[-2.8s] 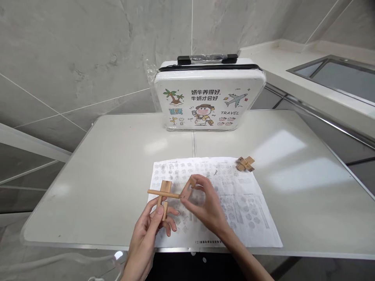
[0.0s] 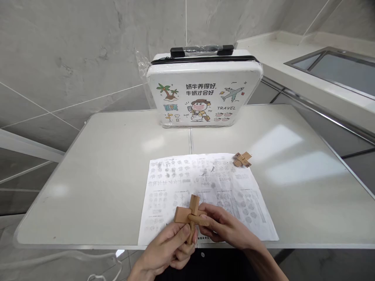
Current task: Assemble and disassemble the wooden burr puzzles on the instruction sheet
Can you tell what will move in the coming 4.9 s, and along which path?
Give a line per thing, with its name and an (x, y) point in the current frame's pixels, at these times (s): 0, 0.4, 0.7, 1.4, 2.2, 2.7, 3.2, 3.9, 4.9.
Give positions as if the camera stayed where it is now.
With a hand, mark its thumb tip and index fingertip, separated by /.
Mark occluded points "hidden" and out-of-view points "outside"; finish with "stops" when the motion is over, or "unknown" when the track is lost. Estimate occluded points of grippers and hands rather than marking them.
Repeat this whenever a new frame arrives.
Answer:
flat wooden piece with closed slot: (187, 216) (188, 205) (214, 174) (227, 151) stops
flat wooden piece with C-shaped notch: (194, 209) (191, 210) (212, 172) (226, 148) stops
flat wooden piece with C-shaped notch: (198, 220) (193, 207) (215, 177) (227, 153) stops
left hand: (192, 225)/(190, 245) (185, 213)/(190, 233) (168, 198)/(165, 213) (165, 197)/(162, 211) (157, 169)/(153, 179) (146, 148)/(145, 156) (150, 148)/(149, 156) stops
right hand: (199, 216)/(202, 227) (200, 208)/(199, 222) (220, 178)/(222, 193) (227, 153)/(231, 151) (219, 182)/(218, 190) (203, 171)/(204, 176) stops

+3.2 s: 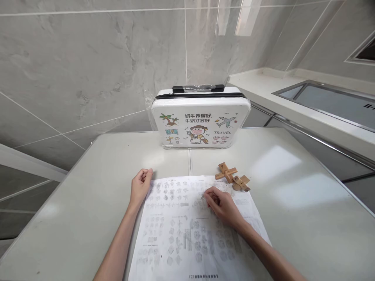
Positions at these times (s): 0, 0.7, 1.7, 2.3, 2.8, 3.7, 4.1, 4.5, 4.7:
right hand: (205, 195)/(206, 201) (205, 194)/(206, 200) (205, 192)/(206, 198) (206, 191)/(207, 197) (206, 191)/(206, 197) (223, 183)/(226, 200) (246, 177)/(246, 198) stops

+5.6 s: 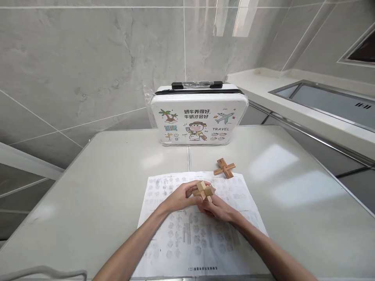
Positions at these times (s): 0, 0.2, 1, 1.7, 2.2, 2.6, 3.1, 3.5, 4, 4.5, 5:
small notched wooden block: (203, 191) (195, 185) (194, 180) (194, 181) (182, 169) (177, 179) (176, 184) (178, 190) (185, 190) (171, 187) (156, 181)
small notched wooden block: (204, 192) (196, 186) (193, 181) (192, 183) (186, 188) (186, 188) (186, 188) (185, 193) (190, 190) (176, 186) (160, 180)
small notched wooden block: (206, 191) (198, 185) (196, 179) (198, 184) (197, 187) (198, 188) (200, 185) (201, 194) (196, 191) (178, 185) (162, 178)
left hand: (203, 200)/(211, 186) (199, 199)/(202, 179) (200, 194)/(196, 171) (200, 198)/(196, 173) (186, 176)/(182, 162) (180, 188)/(180, 172) (181, 199)/(185, 174) (192, 208)/(192, 177) (194, 208)/(193, 176) (182, 194)/(182, 175) (168, 186)/(166, 170)
right hand: (196, 199)/(208, 212) (199, 193)/(204, 209) (198, 190)/(201, 196) (203, 184)/(193, 177) (195, 196)/(193, 179) (195, 197)/(192, 181) (191, 204)/(196, 198) (194, 203)/(191, 188) (200, 202)/(188, 182) (199, 198)/(191, 182) (212, 172)/(205, 178)

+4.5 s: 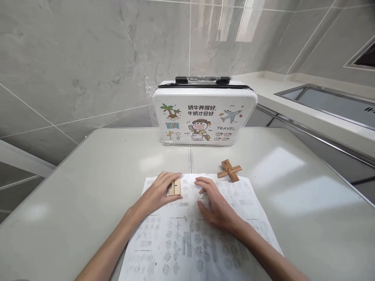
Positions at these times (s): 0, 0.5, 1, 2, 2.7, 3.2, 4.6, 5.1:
flat wooden piece with closed slot: (230, 171) (230, 171) (219, 170) (190, 199) (183, 186) (187, 190) (189, 188) (179, 189)
flat wooden piece with C-shaped notch: (229, 169) (229, 169) (219, 169) (194, 197) (200, 178) (200, 188) (196, 184) (196, 184)
flat wooden piece with C-shaped notch: (231, 172) (231, 172) (220, 170) (184, 198) (177, 190) (180, 193) (214, 190) (206, 179)
small notched wooden block: (171, 189) (155, 181) (148, 174) stops
small notched wooden block: (176, 187) (159, 179) (154, 173) stops
small notched wooden block: (179, 187) (162, 178) (159, 172) stops
left hand: (182, 197)/(183, 176) (168, 187)/(166, 170) (184, 196)/(187, 186) (196, 223)/(191, 184) (177, 194)/(188, 180) (177, 198)/(190, 183) (188, 190)/(195, 189) (179, 188)/(178, 181)
right hand: (202, 202)/(194, 184) (217, 173)/(209, 179) (216, 174)/(220, 190) (198, 192)/(196, 198) (207, 181)/(209, 188) (204, 190)/(204, 181) (206, 193)/(201, 196) (211, 180)/(209, 182)

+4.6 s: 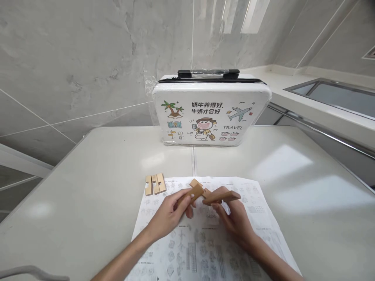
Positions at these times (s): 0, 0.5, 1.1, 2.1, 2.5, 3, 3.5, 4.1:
flat wooden piece with closed slot: (194, 194) (182, 194) (183, 196) (164, 196) (157, 196) stops
flat wooden piece with C-shaped notch: (201, 189) (201, 189) (196, 194) (178, 193) (165, 193) stops
flat wooden piece with C-shaped notch: (221, 197) (212, 183) (204, 192) (177, 179) (175, 184) stops
left hand: (193, 197)/(200, 195) (183, 194)/(181, 185) (189, 197)/(182, 186) (179, 197)/(187, 190) (196, 226)/(198, 232) (196, 224)/(197, 229) stops
right hand: (213, 201)/(208, 204) (217, 185)/(214, 186) (209, 195)/(206, 193) (208, 206)/(196, 197) (207, 204)/(200, 206) stops

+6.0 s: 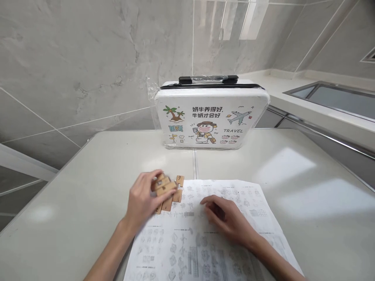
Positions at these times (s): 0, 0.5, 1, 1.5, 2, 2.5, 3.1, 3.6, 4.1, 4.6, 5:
small notched wooden block: (161, 180) (204, 212) (197, 201) (191, 195) (190, 192) (197, 209) (207, 237) (206, 224) (196, 206) (195, 204) (198, 208)
small notched wooden block: (163, 184) (201, 225) (209, 213) (209, 204) (205, 198) (210, 203) (205, 220) (201, 215) (193, 199) (191, 198) (194, 201)
small notched wooden block: (167, 189) (208, 232) (215, 211) (217, 205) hidden hidden (215, 195) (215, 195) (218, 199) (212, 201) (214, 205)
left hand: (173, 189)/(162, 173) (213, 250)/(208, 206) (196, 202)/(196, 201) (191, 196)/(192, 197) (190, 195)/(188, 191) (191, 203)/(201, 203) (201, 215)/(209, 210) (215, 246)/(207, 207) (204, 218)/(196, 192) (203, 217)/(193, 189) (206, 223)/(198, 193)
right hand: (207, 208)/(201, 206) (202, 216)/(192, 214) (204, 209)/(202, 204) (211, 207)/(205, 191) (212, 199)/(208, 196) (218, 196)/(213, 195) (203, 221)/(207, 220) (207, 210)/(209, 210) (213, 196)/(218, 198) (213, 203)/(210, 200) (211, 208)/(208, 202)

